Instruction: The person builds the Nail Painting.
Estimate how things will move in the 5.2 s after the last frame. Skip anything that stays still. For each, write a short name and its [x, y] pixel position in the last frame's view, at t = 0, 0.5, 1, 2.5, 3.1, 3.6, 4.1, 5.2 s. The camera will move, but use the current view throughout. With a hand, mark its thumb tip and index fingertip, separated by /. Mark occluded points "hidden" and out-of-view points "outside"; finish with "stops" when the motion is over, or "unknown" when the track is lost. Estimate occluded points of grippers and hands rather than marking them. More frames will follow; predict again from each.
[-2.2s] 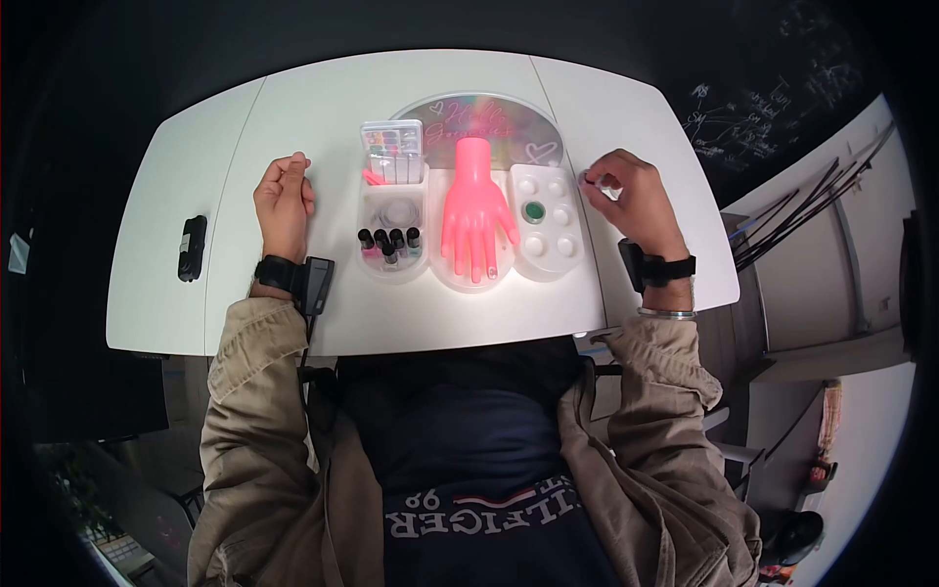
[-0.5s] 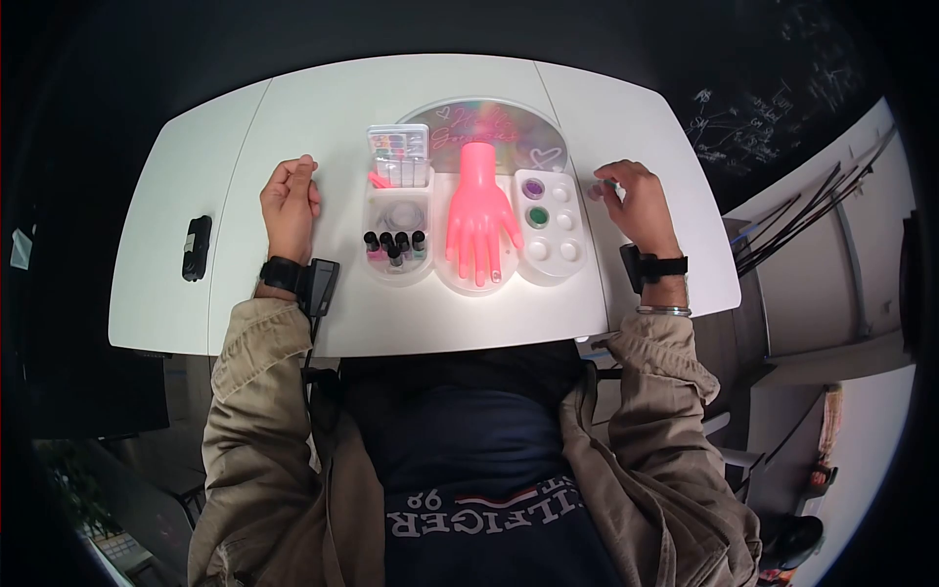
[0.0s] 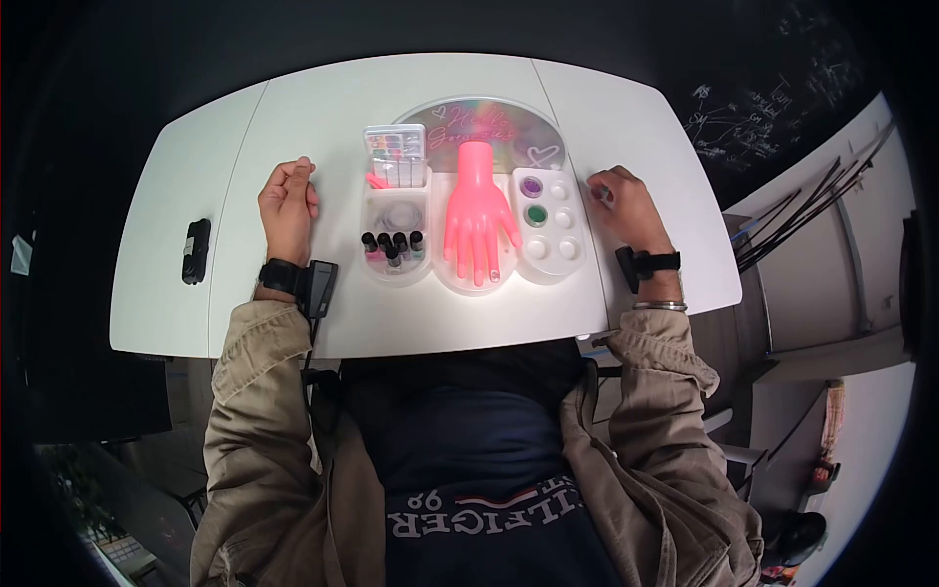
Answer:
pink glitter pot: [599, 192] [586, 181] [561, 189] stops
teal glitter pot: hidden hidden hidden [607, 181] [604, 195] [569, 211] stops
right hand: [596, 197]/[594, 187] [583, 188]/[586, 174] [564, 193]/[567, 188] [609, 193]/[612, 171] [605, 202]/[604, 187] [571, 222]/[573, 206] [568, 228]/[577, 217] [637, 201]/[640, 181]

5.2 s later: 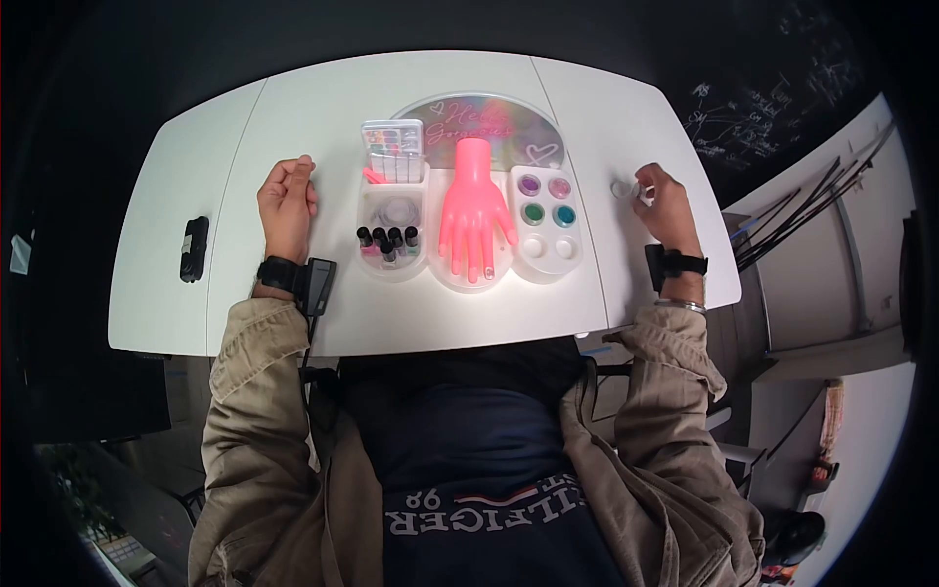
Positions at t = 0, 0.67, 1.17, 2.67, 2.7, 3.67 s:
silver glitter pot: [646, 195] [554, 227] [537, 245] stops
white glitter pot: [619, 189] [619, 189] [619, 189] [587, 197] [580, 202] [568, 243]
right hand: [636, 199]/[639, 179] [559, 240]/[547, 215] [542, 256]/[538, 243] [592, 207]/[587, 188] [586, 212]/[582, 193] [564, 261]/[574, 251]

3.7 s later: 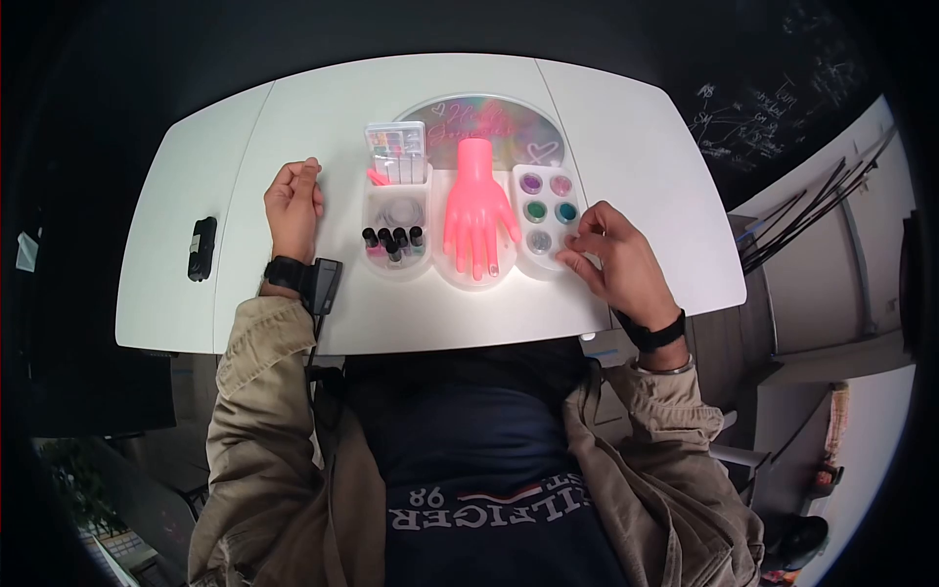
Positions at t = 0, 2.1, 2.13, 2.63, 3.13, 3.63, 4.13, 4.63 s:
left hand: [312, 161]/[320, 171] [309, 155]/[317, 168] [309, 155]/[317, 168] [309, 155]/[317, 168] [311, 156]/[317, 170] [305, 154]/[312, 168] [247, 143]/[256, 150] [222, 236]/[193, 220]
right hand: [565, 260]/[575, 250] [602, 286]/[620, 322] [601, 286]/[620, 322] [599, 285]/[617, 321] stops

